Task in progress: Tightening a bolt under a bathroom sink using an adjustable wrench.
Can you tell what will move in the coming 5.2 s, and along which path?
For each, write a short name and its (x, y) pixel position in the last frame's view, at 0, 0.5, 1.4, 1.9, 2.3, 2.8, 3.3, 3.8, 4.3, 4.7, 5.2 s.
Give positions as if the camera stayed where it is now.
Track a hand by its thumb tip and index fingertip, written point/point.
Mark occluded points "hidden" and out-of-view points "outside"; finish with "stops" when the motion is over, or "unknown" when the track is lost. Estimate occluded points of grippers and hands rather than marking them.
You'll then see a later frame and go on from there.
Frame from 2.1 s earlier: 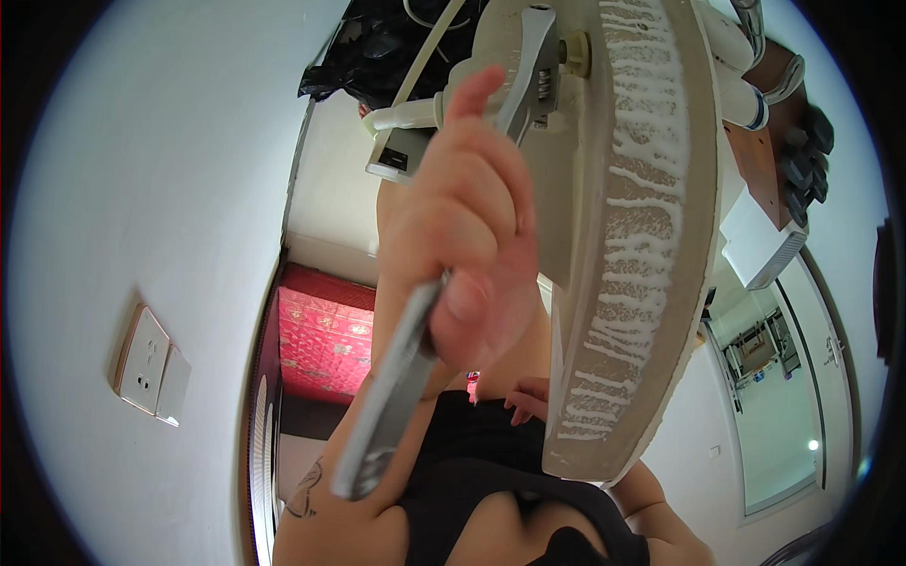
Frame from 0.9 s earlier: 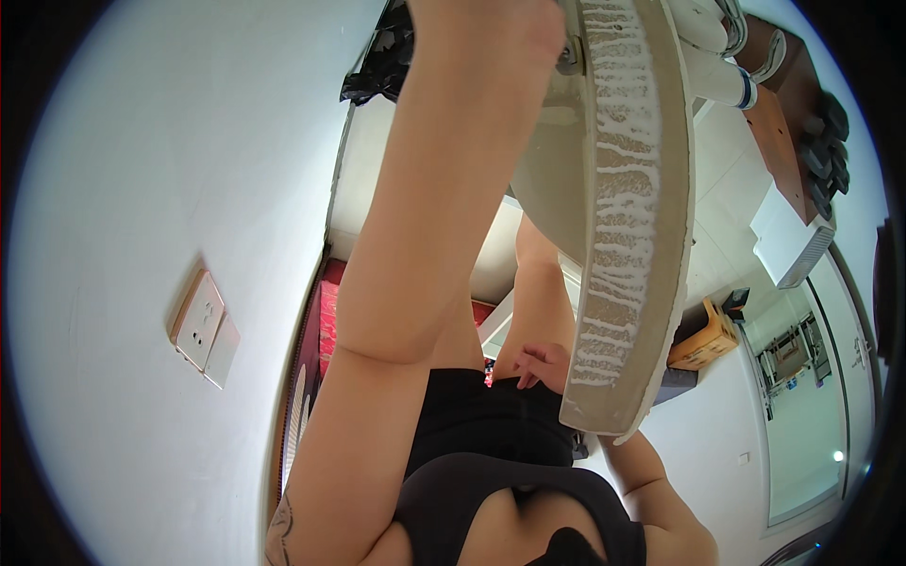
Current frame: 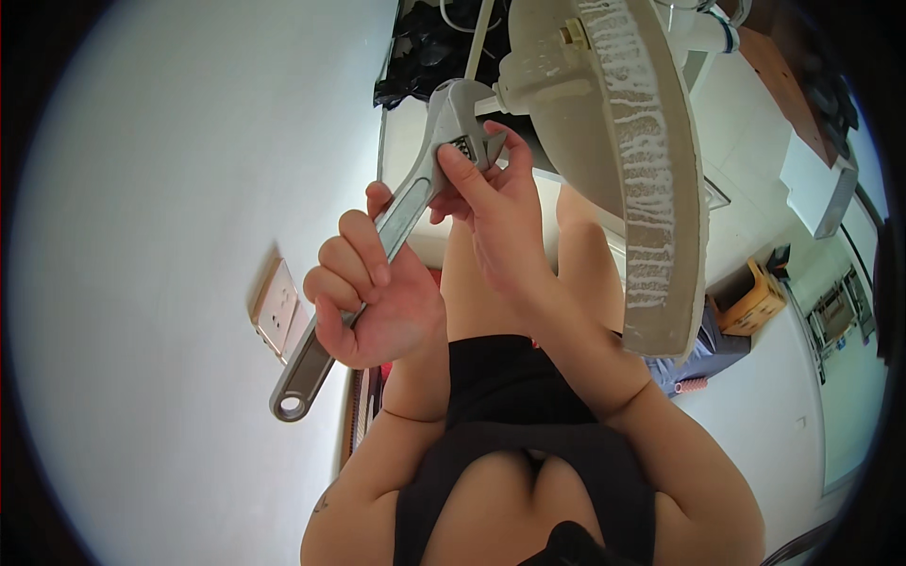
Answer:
silver adjustable wrench: (396, 229) (393, 220) (520, 166) (562, 169) (560, 161) (583, 156) (581, 151) (570, 155) (560, 151) (551, 127) (574, 120)
left hand: (315, 292)/(353, 308) (304, 308)/(347, 316) (561, 152)/(528, 173) (606, 189)/(572, 201) (592, 185)/(561, 201) (617, 164)/(594, 175) (617, 164)/(584, 183) (603, 161)/(570, 180) (600, 162)/(567, 182) (601, 148)/(564, 165) (580, 97)/(576, 134)
right hand: (455, 149)/(477, 133) (465, 137)/(477, 126) (567, 77)/(547, 79) (593, 120)/(587, 123) (575, 94)/(559, 90) (586, 88)/(586, 105) (605, 71)/(579, 77) (589, 90)/(559, 84) (586, 71)/(560, 64) (589, 169)/(578, 152) outside

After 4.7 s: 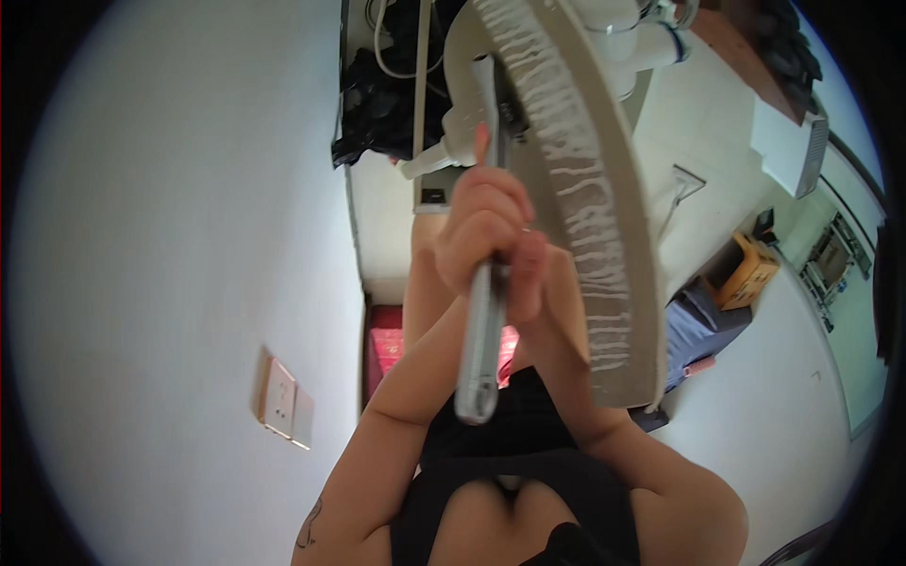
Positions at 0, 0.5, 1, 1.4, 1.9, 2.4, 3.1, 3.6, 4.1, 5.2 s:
silver adjustable wrench: (490, 219) (507, 222) (458, 231) (483, 109) (497, 42) (465, 38) (440, 5) outside (516, 33) (513, 52)
left hand: (543, 236)/(509, 255) (509, 201)/(514, 229) (447, 146)/(476, 196) outside outside outside outside/(402, 8) (370, 121)/(371, 88) (522, 130)/(495, 107) (538, 118)/(503, 84)
right hand: (537, 248)/(528, 218) outside outside outside outside outside (492, 86)/(443, 34) (468, 50)/(444, 29) (502, 33)/(495, 31) (498, 56)/(500, 47)

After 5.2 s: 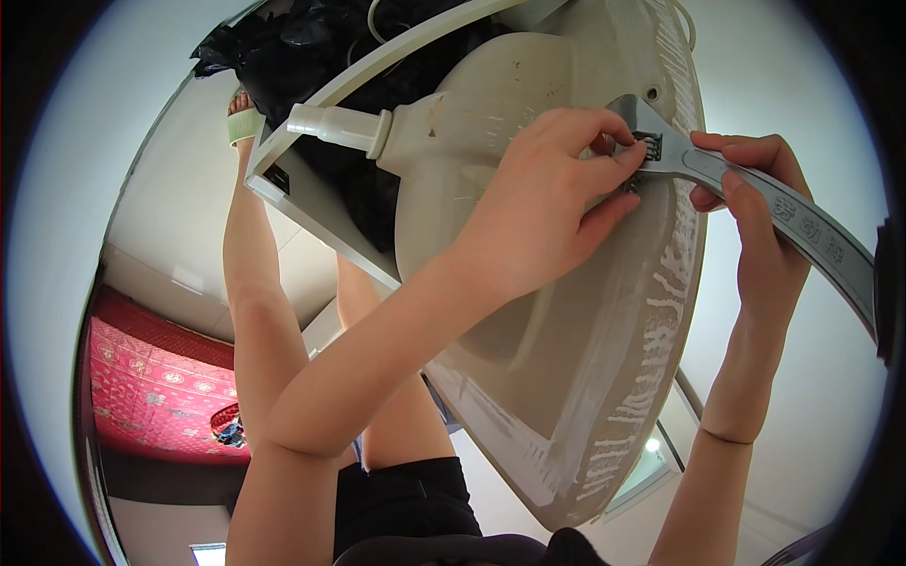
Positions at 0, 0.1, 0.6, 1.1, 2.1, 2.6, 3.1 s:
left hand: (622, 204)/(641, 155) (625, 206)/(644, 156) (618, 208)/(646, 150) (617, 210)/(642, 155) (595, 224)/(656, 155) stops

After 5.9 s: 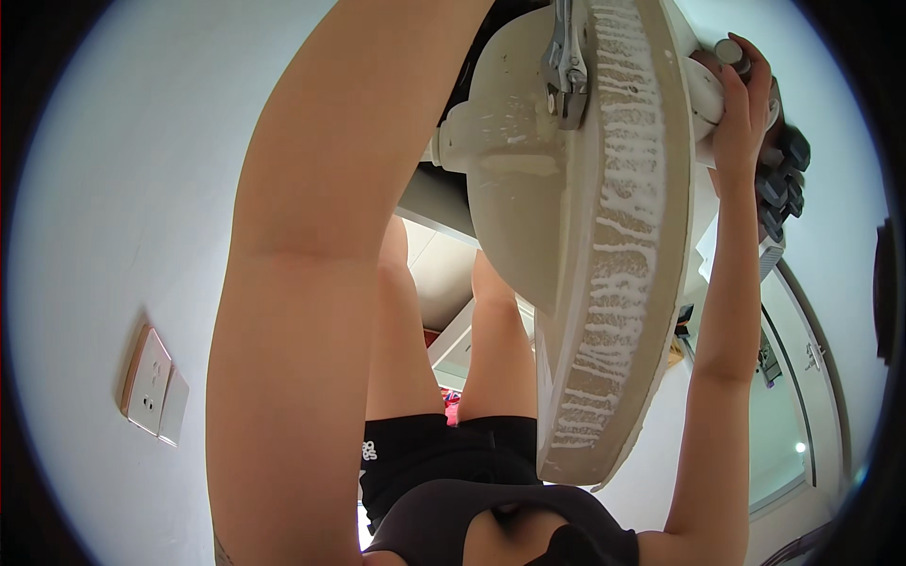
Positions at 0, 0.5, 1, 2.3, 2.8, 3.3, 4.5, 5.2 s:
silver adjustable wrench: hidden (580, 67) (564, 84) (461, 81) (437, 162) (477, 132) (428, 414) (572, 348)
right hand: (731, 69)/(731, 40) (735, 75)/(734, 44) (741, 76)/(736, 45) (737, 87)/(723, 40) (736, 79)/(717, 35) (728, 76)/(711, 57) (504, 415)/(468, 348) (568, 259)/(547, 256)

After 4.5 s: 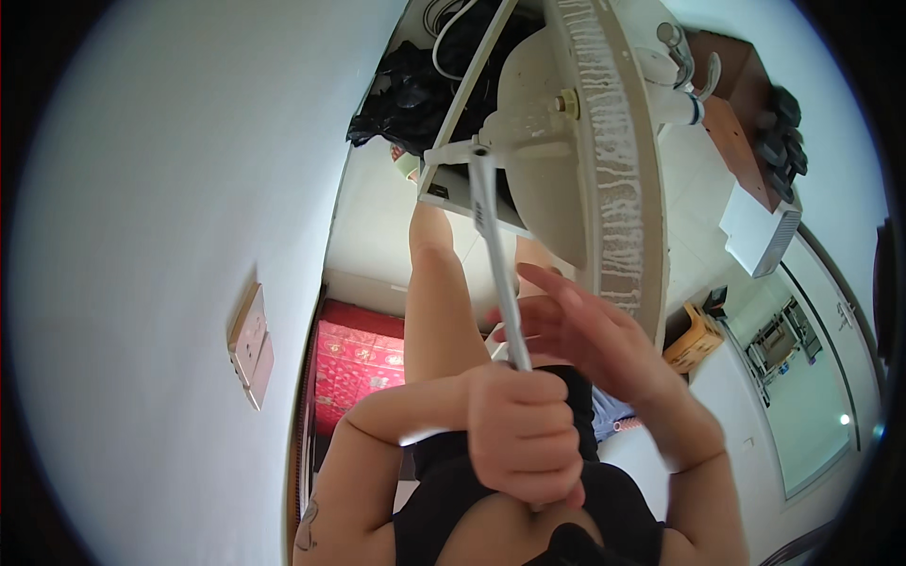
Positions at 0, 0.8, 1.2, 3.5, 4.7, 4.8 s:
silver adjustable wrench: (505, 304) (598, 262) (633, 210) hidden (509, 90) (478, 77)
left hand: (585, 487)/(563, 442) (601, 324)/(629, 305) (677, 336)/(683, 308) unknown
right hand: (558, 302)/(526, 270) (584, 201)/(572, 208) (625, 165)/(594, 180) (666, 15)/(668, 40) (681, 25)/(678, 40) (679, 16)/(682, 45)

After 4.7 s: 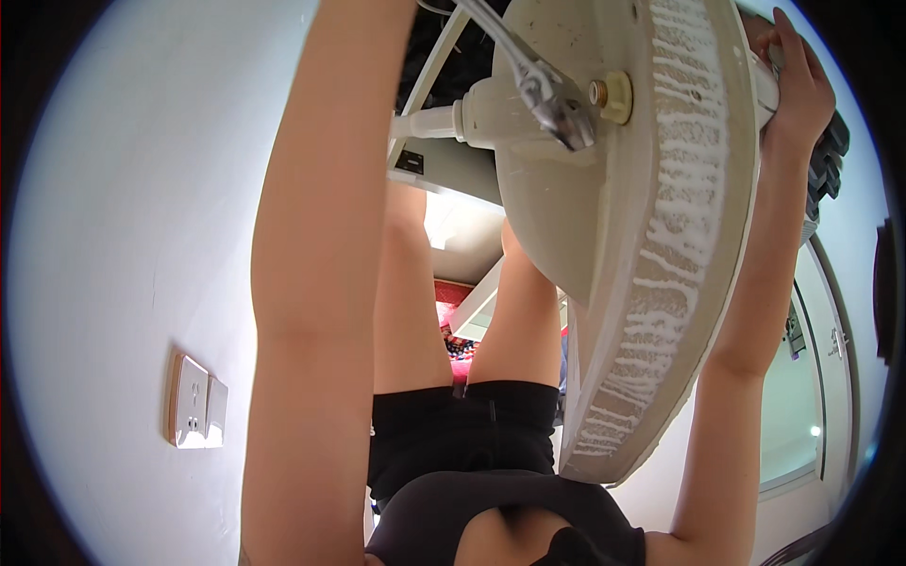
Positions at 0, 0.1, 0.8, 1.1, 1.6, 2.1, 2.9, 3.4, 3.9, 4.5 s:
silver adjustable wrench: (503, 40) (446, 29) (553, 563) (558, 480) (615, 413) (600, 399) (622, 129) (605, 39) (595, 47) (453, 50)
yellowish plastic faucet nut: (616, 96) (616, 96) (616, 96) hidden hidden hidden hidden (664, 138) (613, 94) (625, 88)
left hand: outside outside outside outside/(545, 563) outside/(584, 499) (563, 564)/(578, 486) unknown

